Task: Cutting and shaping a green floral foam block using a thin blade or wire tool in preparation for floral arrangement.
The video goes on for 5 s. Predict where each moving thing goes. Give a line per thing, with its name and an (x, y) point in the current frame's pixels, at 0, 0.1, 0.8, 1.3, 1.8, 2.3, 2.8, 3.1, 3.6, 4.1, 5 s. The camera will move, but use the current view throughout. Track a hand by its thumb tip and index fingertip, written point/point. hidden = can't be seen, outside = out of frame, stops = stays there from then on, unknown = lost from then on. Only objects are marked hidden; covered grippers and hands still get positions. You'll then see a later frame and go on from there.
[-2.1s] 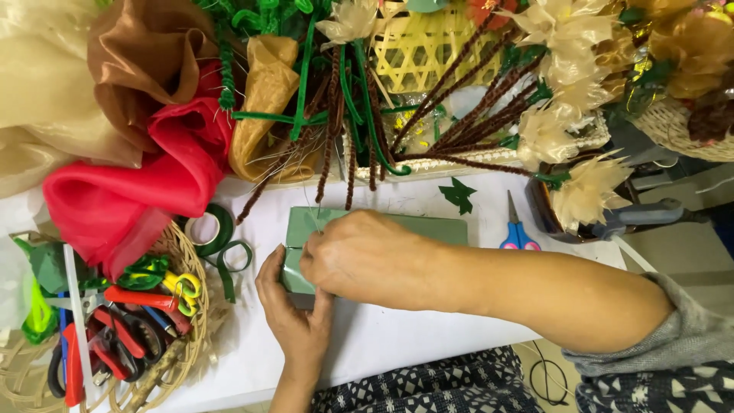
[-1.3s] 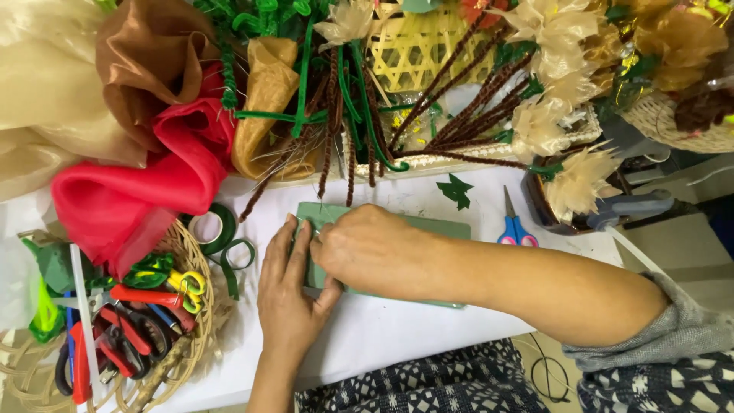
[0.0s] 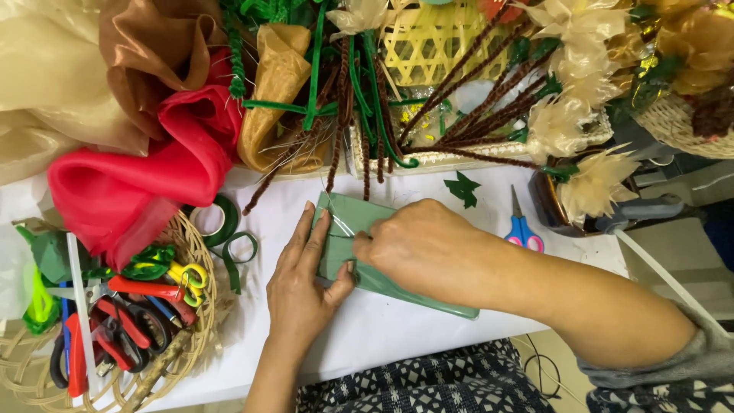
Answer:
green floral foam block: (397, 255) (397, 255) (382, 257) (380, 255) (383, 256) (383, 258) (385, 258) stops
clear plastic wrapper: (397, 255) (397, 255) (382, 257) (380, 255) (383, 256) (383, 258) (385, 258) stops
left hand: (348, 266)/(325, 213) (347, 267)/(324, 214) (373, 322)/(345, 213) (367, 305)/(342, 212) (372, 309)/(349, 211) (374, 311)/(354, 209) (376, 317)/(355, 211) (389, 309)/(367, 211) (392, 308)/(367, 211) (393, 311)/(370, 211) (393, 313)/(374, 211)
right hand: (385, 253)/(379, 252) (375, 254)/(378, 256) (352, 285)/(351, 262) (368, 267)/(360, 265) (395, 269)/(389, 267) (421, 257)/(404, 263) (406, 265)/(394, 263) (396, 260)/(381, 257) (410, 263)/(399, 263) (449, 252)/(442, 256) (450, 263)/(434, 261)

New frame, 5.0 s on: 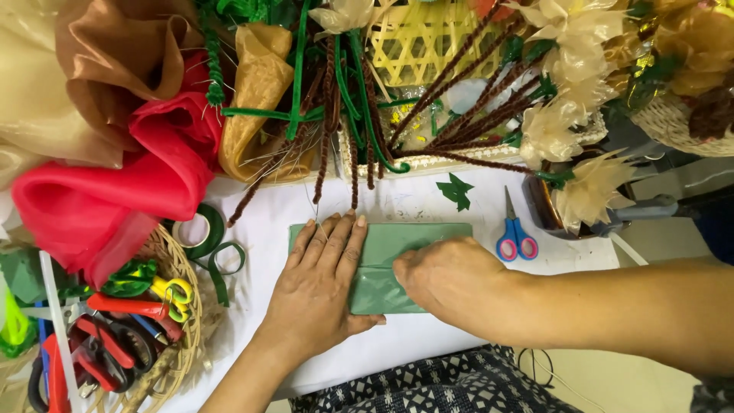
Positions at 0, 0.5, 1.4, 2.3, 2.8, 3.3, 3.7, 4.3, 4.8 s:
green floral foam block: (380, 267) (380, 269) (383, 267) (369, 281) (370, 277) (371, 274) (369, 274) (347, 270) (346, 265)
small thin-bladed knife: hidden hidden hidden hidden hidden (467, 272) (467, 272) (449, 275) (466, 289)
clear plastic wrapper: (380, 267) (380, 269) (383, 267) (369, 281) (370, 277) (371, 274) (369, 274) (347, 270) (346, 265)
left hand: (385, 322)/(363, 220) (399, 325)/(387, 225) (403, 321)/(389, 223) (426, 339)/(411, 234) (407, 328)/(411, 227) (408, 329)/(411, 225) (403, 328)/(413, 228) (395, 322)/(395, 223) (384, 325)/(403, 228)
right hand: (443, 269)/(426, 268) (436, 269)/(424, 268) (508, 274)/(483, 263) (462, 275)/(453, 271) (482, 278)/(466, 270) (525, 279)/(499, 274) (525, 280)/(498, 273) (510, 292)/(472, 274) (504, 306)/(500, 306)

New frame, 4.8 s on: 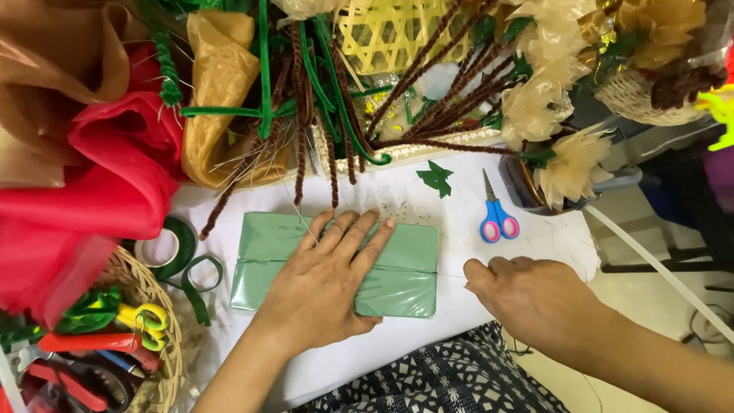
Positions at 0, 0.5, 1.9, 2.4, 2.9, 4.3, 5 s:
small thin-bladed knife: (456, 276) (449, 276) (440, 275) stops
left hand: (380, 322)/(392, 222) (380, 322)/(395, 222) (384, 322)/(401, 222) (383, 323)/(402, 222) (382, 325)/(403, 223) stops
right hand: (495, 289)/(492, 289) (512, 295)/(489, 293) (492, 294)/(472, 286) (481, 289)/(471, 287) (483, 289)/(468, 283) (488, 294)/(474, 290) (487, 294)/(470, 287)

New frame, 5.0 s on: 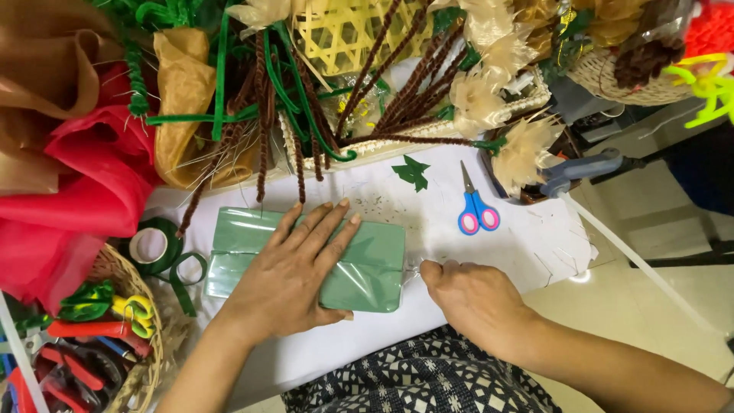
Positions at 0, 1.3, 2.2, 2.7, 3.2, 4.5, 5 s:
green floral foam block: (307, 259) (319, 261) (329, 290) (356, 263) (339, 272) (346, 285) (351, 289)
small thin-bladed knife: (415, 268) (450, 242) (435, 209) (468, 207) (425, 207) (444, 194) (452, 181)
clear plastic wrapper: (307, 259) (319, 261) (329, 290) (356, 258) (338, 267) (345, 280) (350, 282)
left hand: (351, 320)/(358, 219) (387, 299)/(353, 202) (321, 275)/(310, 214) (310, 297)/(283, 228) (321, 295)/(250, 210) (294, 284)/(292, 223) (289, 309)/(294, 241)
right hand: (463, 286)/(444, 279) (442, 276)/(437, 260) (410, 248)/(428, 234) (439, 259)/(446, 226) (411, 259)/(412, 232) (421, 226)/(423, 231) (419, 217)/(420, 221)

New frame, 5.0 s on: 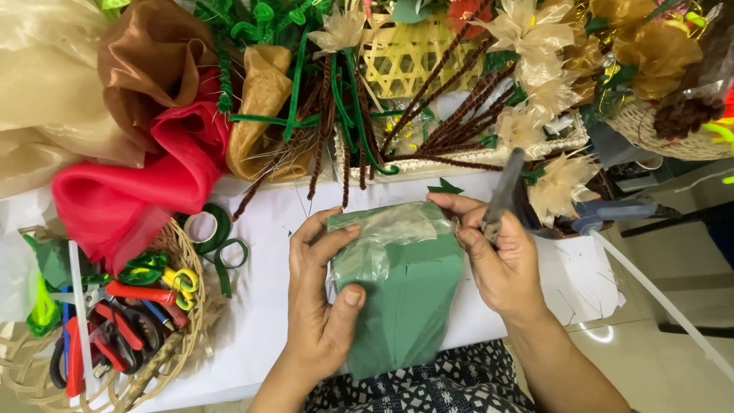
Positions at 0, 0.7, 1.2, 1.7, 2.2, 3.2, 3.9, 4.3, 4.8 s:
green floral foam block: (397, 285) (384, 273) (415, 293) (370, 286) (356, 265) (338, 241) stops
small thin-bladed knife: (499, 202) (492, 227) (552, 269) (472, 242) (489, 252) (467, 272) (434, 259) stops
clear plastic wrapper: (397, 278) (384, 273) (415, 293) (370, 286) (356, 265) (338, 241) stops
left hand: (350, 287)/(354, 233) (348, 316)/(320, 236) (369, 352)/(366, 249) (430, 241)/(446, 223) (403, 315)/(430, 255) (388, 287)/(410, 278) (390, 292)/(411, 283) (387, 286)/(409, 281) (388, 292)/(410, 285)
right hand: (464, 231)/(464, 235) (463, 251)/(455, 253) (529, 299)/(525, 278) (469, 274)/(472, 249) (497, 276)/(491, 267) (489, 286)/(481, 274) (467, 276)/(454, 275) stops

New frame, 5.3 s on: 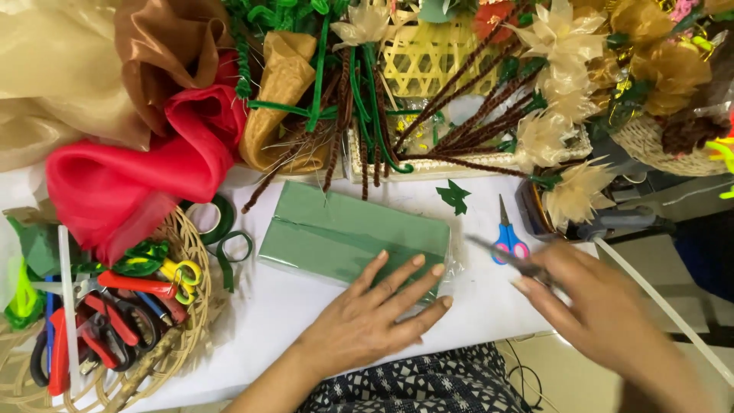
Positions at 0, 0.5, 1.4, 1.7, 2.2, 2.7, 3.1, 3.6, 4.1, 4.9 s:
green floral foam block: (354, 242) (360, 244) (393, 291) (418, 299) (433, 298) (435, 305) (420, 292) (427, 289) (438, 279) (427, 299)
small thin-bladed knife: (516, 262) (447, 215) (460, 244) (439, 221) (512, 223) (490, 178) (493, 201) (434, 199) (460, 162) (445, 199)
clear plastic wrapper: (354, 242) (360, 244) (393, 291) (418, 299) (430, 291) (414, 301) (403, 298) (393, 298) (351, 295) (364, 270)
left hand: (424, 339)/(446, 299) (308, 249)/(267, 229) (317, 274)/(317, 241) (363, 308)/(364, 266) (396, 319)/(376, 273) (387, 333)/(381, 288) (346, 297)/(344, 264) (340, 289)/(352, 285) (290, 259)/(294, 253) (361, 277)/(363, 272)
right hand: (523, 287)/(525, 270) (431, 241)/(437, 220) (447, 267)/(445, 255) (419, 251)/(416, 217) (485, 238)/(476, 241) (470, 206)/(462, 209) (470, 219)/(461, 204) (462, 274)/(430, 201) (492, 238)/(459, 198) (494, 229)/(452, 203)

